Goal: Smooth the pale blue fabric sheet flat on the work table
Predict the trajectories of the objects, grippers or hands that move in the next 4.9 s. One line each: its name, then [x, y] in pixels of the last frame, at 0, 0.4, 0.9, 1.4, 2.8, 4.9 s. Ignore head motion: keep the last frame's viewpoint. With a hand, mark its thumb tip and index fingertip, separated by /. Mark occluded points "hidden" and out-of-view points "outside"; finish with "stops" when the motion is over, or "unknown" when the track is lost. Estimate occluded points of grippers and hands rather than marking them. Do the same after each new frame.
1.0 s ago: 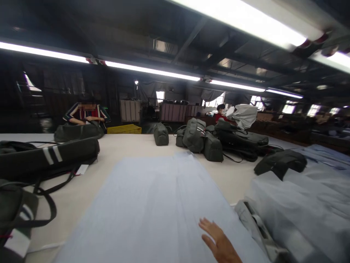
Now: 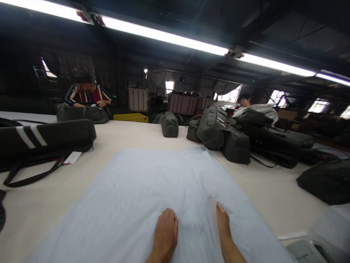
pale blue fabric sheet: [167, 216] [165, 210] [166, 206] [166, 209] [164, 210] [164, 204]
left hand: [172, 218]/[176, 220] [164, 210]/[167, 210] [174, 217]/[176, 207] [179, 232]/[181, 205] [182, 233]/[181, 208] [182, 236]/[181, 208]
right hand: [211, 199]/[205, 202] [177, 204]/[177, 190] [184, 196]/[182, 184] [184, 205]/[182, 190] [175, 198]/[174, 188] [200, 181]/[202, 186]

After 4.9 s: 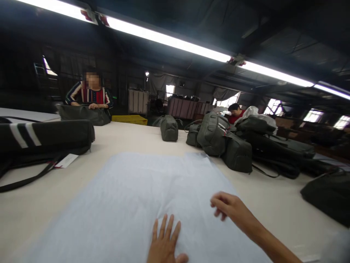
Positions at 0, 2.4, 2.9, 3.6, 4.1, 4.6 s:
pale blue fabric sheet: [161, 218] hidden hidden [157, 214] [153, 220] [163, 217]
right hand: [203, 194]/[205, 200] outside unknown

